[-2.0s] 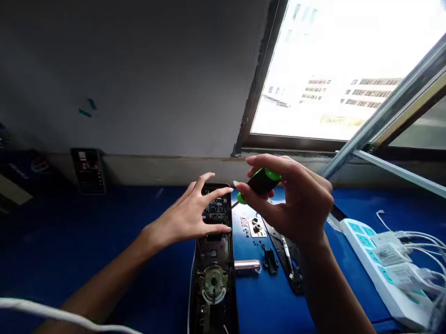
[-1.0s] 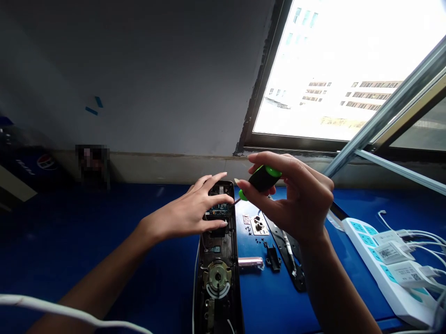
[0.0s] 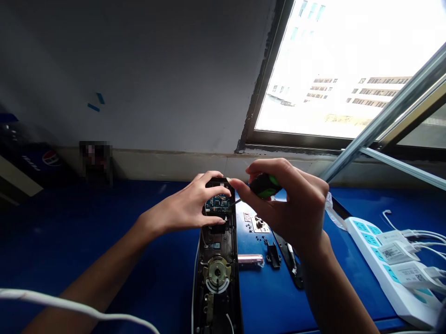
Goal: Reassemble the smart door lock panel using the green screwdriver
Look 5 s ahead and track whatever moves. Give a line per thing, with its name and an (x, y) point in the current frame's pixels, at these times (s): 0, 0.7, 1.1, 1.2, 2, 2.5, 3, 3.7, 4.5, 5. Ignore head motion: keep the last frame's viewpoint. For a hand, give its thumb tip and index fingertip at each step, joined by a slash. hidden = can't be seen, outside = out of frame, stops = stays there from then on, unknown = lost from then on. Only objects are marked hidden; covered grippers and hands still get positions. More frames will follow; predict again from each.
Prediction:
green and black screwdriver: (260, 186) (261, 186) (263, 186) (264, 183) (257, 182) (261, 181) (259, 176) (302, 171) (302, 190) (299, 187)
left hand: (225, 223)/(232, 198) (224, 223)/(232, 198) (225, 223)/(234, 198) (226, 223)/(234, 198) (225, 219)/(230, 197) (226, 212)/(231, 196) (220, 207)/(229, 194) (231, 207)/(234, 210) (254, 220)/(257, 229) (253, 212)/(252, 222)
right hand: (239, 181)/(247, 180) (247, 188)/(248, 183) (251, 186)/(244, 164) (252, 182)/(244, 163) (250, 185)/(242, 161) (245, 185)/(244, 163) (251, 184)/(243, 155) (282, 178)/(294, 148) (296, 193)/(283, 173) (293, 192)/(279, 171)

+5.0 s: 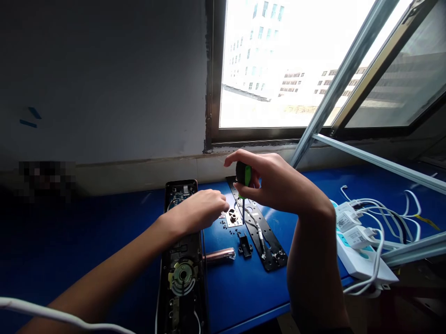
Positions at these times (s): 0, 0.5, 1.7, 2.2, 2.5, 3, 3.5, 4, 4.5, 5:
green and black screwdriver: (243, 180) (186, 163) (152, 182) (152, 189) (149, 191) (158, 184) (152, 187) (151, 187) (149, 188) (153, 185)
left hand: (218, 209)/(218, 220) (164, 206)/(172, 204) (163, 209)/(165, 197) (164, 209)/(166, 197) (165, 209)/(167, 196) (165, 208)/(166, 199) (165, 208)/(168, 198) stops
right hand: (240, 186)/(225, 168) (179, 172)/(169, 139) (136, 185)/(134, 168) (142, 193)/(137, 187) (142, 198)/(130, 190) (157, 188)/(137, 176) (149, 193)/(125, 174) (154, 190)/(119, 169) (147, 194)/(114, 169) (153, 191)/(120, 168)

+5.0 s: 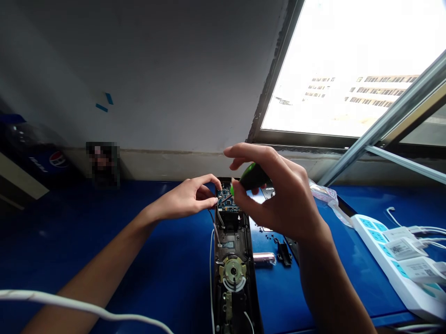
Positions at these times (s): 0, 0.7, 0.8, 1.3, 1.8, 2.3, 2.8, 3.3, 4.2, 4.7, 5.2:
green and black screwdriver: (250, 178) (294, 163) (303, 164) (315, 190) (318, 190) (311, 184) (284, 155) (274, 155) (275, 152) (274, 151) (272, 153)
left hand: (221, 201)/(222, 192) (232, 208)/(235, 199) (237, 207)/(239, 205) (262, 218)/(263, 225) (261, 217)/(266, 225) (258, 207)/(259, 209) (233, 205)/(238, 191) (241, 206)/(242, 187) (242, 201)/(242, 185) stops
right hand: (240, 184)/(225, 157) (273, 173)/(287, 129) (281, 175)/(296, 130) (308, 193)/(290, 165) (309, 194)/(295, 170) (305, 190)/(287, 159) (272, 163)/(272, 128) (268, 161)/(261, 132) (259, 153)/(270, 138) (260, 153)/(269, 136) (255, 159)/(263, 131)

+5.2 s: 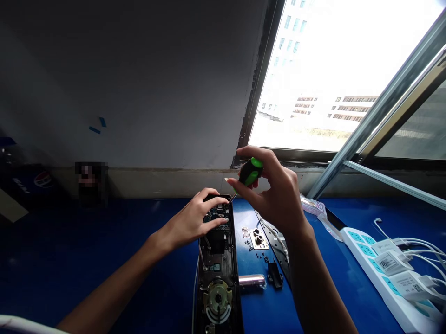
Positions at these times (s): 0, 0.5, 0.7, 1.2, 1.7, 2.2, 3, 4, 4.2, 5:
green and black screwdriver: (247, 174) (250, 178) (252, 179) (254, 178) (254, 178) (255, 178) (255, 175) (273, 173) (277, 173) (298, 194)
left hand: (227, 219)/(230, 204) (226, 219)/(230, 203) (225, 219)/(231, 203) (225, 219)/(230, 204) (226, 219)/(231, 204) (224, 220)/(227, 209) (224, 223)/(225, 216) (233, 221)/(232, 204) (234, 221)/(234, 204) (249, 232)/(251, 241)
right hand: (234, 180)/(238, 155) (236, 180)/(239, 171) (238, 179)/(242, 171) (243, 180)/(243, 163) (244, 182)/(241, 154) (246, 182)/(240, 156) (244, 183)/(241, 154) (257, 181)/(265, 150) (260, 181)/(269, 151) (292, 200)/(279, 174)

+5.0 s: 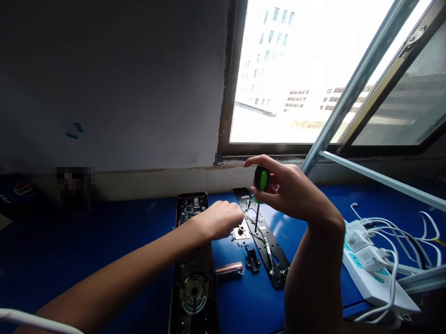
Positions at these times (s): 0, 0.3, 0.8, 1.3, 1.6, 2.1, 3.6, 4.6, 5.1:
green and black screwdriver: (260, 186) (263, 186) (232, 177) (184, 169) (179, 172) (177, 178) (185, 179) stops
left hand: (227, 224)/(227, 232) (229, 225)/(231, 231) (197, 207)/(203, 199) (177, 214)/(185, 195) (178, 217)/(184, 204) (181, 217)/(183, 205) (183, 218)/(185, 202) stops
right hand: (255, 191)/(243, 169) (259, 193)/(245, 169) (225, 184)/(217, 153) (180, 179)/(172, 153) (177, 181)/(164, 158) (174, 184)/(161, 162) (179, 183)/(170, 164) (172, 185)/(167, 166) (175, 186)/(167, 166)

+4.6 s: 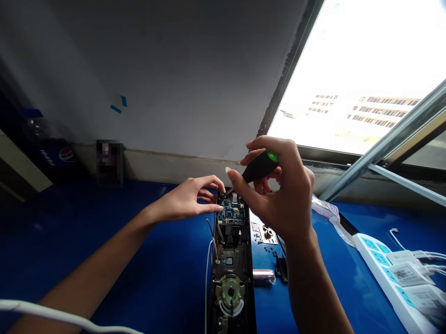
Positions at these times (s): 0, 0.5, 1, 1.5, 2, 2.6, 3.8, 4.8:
green and black screwdriver: (256, 170) (255, 169) (259, 168) (266, 165) (288, 162) (320, 185) (302, 187) (268, 181)
black smart door lock panel: (231, 269) (231, 269) (231, 269) (231, 269) (231, 269) (231, 269) (231, 269) (219, 243)
left hand: (226, 210)/(226, 193) (225, 210)/(227, 193) (225, 211)/(226, 193) (226, 210)/(227, 192) (229, 205)/(229, 199) (264, 218)/(259, 222) (234, 210)/(243, 193) (223, 188)/(222, 175)
right hand: (239, 174)/(245, 151) (241, 175)/(245, 151) (243, 173)/(249, 151) (251, 175)/(259, 143) (265, 175)/(286, 142) (308, 193)/(302, 160) (289, 195)/(286, 166) (258, 187)/(256, 163)

